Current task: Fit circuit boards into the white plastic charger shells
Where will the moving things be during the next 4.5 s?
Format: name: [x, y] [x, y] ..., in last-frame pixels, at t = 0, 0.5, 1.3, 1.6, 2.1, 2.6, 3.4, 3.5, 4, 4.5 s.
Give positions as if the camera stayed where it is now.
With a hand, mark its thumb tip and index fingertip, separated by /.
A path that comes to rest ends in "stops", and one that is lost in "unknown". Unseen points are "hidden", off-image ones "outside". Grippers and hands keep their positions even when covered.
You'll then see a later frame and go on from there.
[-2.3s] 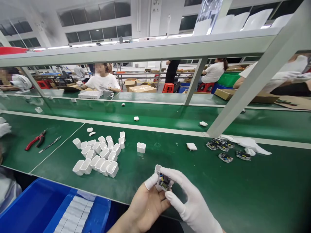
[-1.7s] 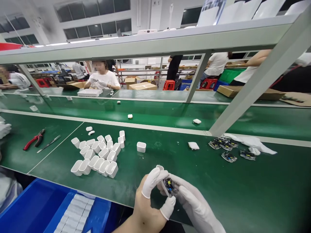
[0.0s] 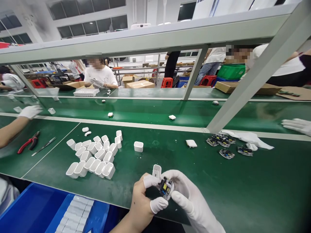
circuit board with white cover: [166, 188] [164, 184] [166, 182] [168, 184] [169, 176] [166, 174] [159, 177] [159, 177] [159, 179] [159, 183]
white plastic charger shell: [157, 171] [157, 171] [157, 171] [157, 171] [158, 176] [156, 176] [155, 178] [155, 178] [156, 180] [156, 182]
left hand: [169, 199]/[165, 191] [166, 194]/[165, 188] [161, 186]/[167, 188] [162, 188]/[170, 193] [160, 185]/[158, 165] [161, 186]/[154, 167] [158, 189]/[157, 178] [157, 189]/[157, 178] [156, 182]/[157, 172] [157, 191]/[157, 180]
right hand: [173, 190]/[165, 180] [171, 185]/[164, 178] [165, 185]/[162, 170] [164, 188]/[163, 171] [169, 179]/[165, 167] [164, 176]/[163, 162] [162, 182]/[155, 165] [161, 182]/[154, 166] [157, 179]/[153, 164] [161, 187]/[153, 171]

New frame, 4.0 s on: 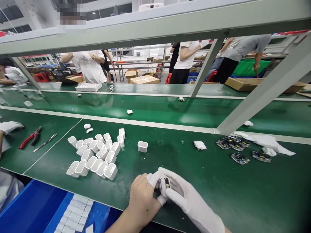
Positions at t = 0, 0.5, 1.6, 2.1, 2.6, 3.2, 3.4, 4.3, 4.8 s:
circuit board with white cover: [166, 185] [165, 190] [166, 188] [167, 190] [169, 192] hidden hidden hidden hidden
white plastic charger shell: [162, 186] [162, 190] [163, 188] [165, 190] [167, 193] [170, 208] [170, 213] [171, 198] [196, 225]
left hand: [161, 188]/[163, 176] [162, 197]/[162, 185] [159, 198]/[164, 181] [158, 193]/[163, 176] [168, 196]/[168, 181] [179, 221]/[168, 201] [180, 220]/[169, 207] [181, 210]/[170, 181] [197, 231]/[193, 190]
right hand: [164, 187]/[158, 167] [167, 194]/[159, 176] [169, 190]/[162, 176] [164, 197]/[163, 170] [164, 194]/[158, 175] [169, 217]/[165, 208] [165, 211]/[171, 219] [172, 192]/[166, 194] [194, 215]/[176, 200]

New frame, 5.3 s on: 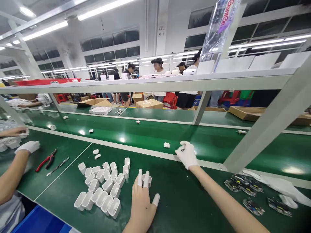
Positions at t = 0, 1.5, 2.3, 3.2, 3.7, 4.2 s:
white plastic charger shell: [182, 150] [133, 143] stops
white plastic charger shell: [146, 181] hidden [155, 199] [158, 212] stops
circuit board with white cover: [167, 145] [168, 216] hidden [163, 213] [160, 213] [161, 209]
left hand: [154, 195]/[148, 174] [169, 231]/[163, 202] [161, 230]/[166, 213] [157, 225]/[164, 206] [155, 225]/[163, 208] [156, 220]/[161, 202]
right hand: [176, 145]/[177, 145] [169, 222]/[167, 197] [182, 223]/[172, 210] [161, 219]/[155, 205] [159, 217]/[154, 201] [158, 210]/[155, 192]

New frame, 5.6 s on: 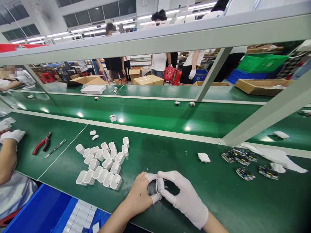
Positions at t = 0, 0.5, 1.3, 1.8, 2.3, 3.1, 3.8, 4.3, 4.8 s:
white plastic charger shell: [158, 186] [157, 186] [157, 186] [157, 186] [157, 185] [158, 187] [157, 186] [159, 189] [160, 193]
left hand: [158, 195]/[161, 179] [156, 195]/[161, 178] [157, 194]/[161, 178] [156, 194]/[161, 178] [157, 195]/[162, 178] [157, 195]/[161, 179] [157, 195]/[162, 180] [157, 192]/[162, 178] [163, 203]/[161, 182]
right hand: [163, 187]/[158, 175] [163, 188]/[158, 175] [162, 187]/[156, 174] [162, 188]/[156, 175] [162, 186]/[156, 176] [164, 188]/[159, 174] [162, 190]/[154, 176] [159, 188]/[157, 169] [163, 203]/[157, 186]

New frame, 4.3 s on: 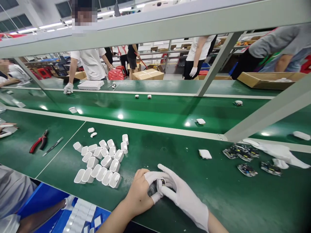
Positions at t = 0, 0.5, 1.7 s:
left hand: [158, 190]/[162, 176] [164, 202]/[162, 180] [153, 171]/[169, 189]
right hand: [160, 186]/[158, 167] [164, 202]/[158, 185] [161, 175]/[165, 190]

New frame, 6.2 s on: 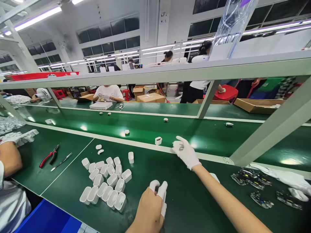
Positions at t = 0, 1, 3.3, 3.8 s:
white plastic charger shell: [156, 192] [161, 196] [161, 203] hidden
circuit board with white cover: [177, 146] [172, 193] [168, 206] [170, 208]
left hand: [159, 208]/[164, 187] [161, 206]/[162, 189] [156, 209]/[159, 193] unknown
right hand: [174, 146]/[176, 139] [170, 196]/[166, 184] [167, 211]/[162, 195] [166, 212]/[161, 202]

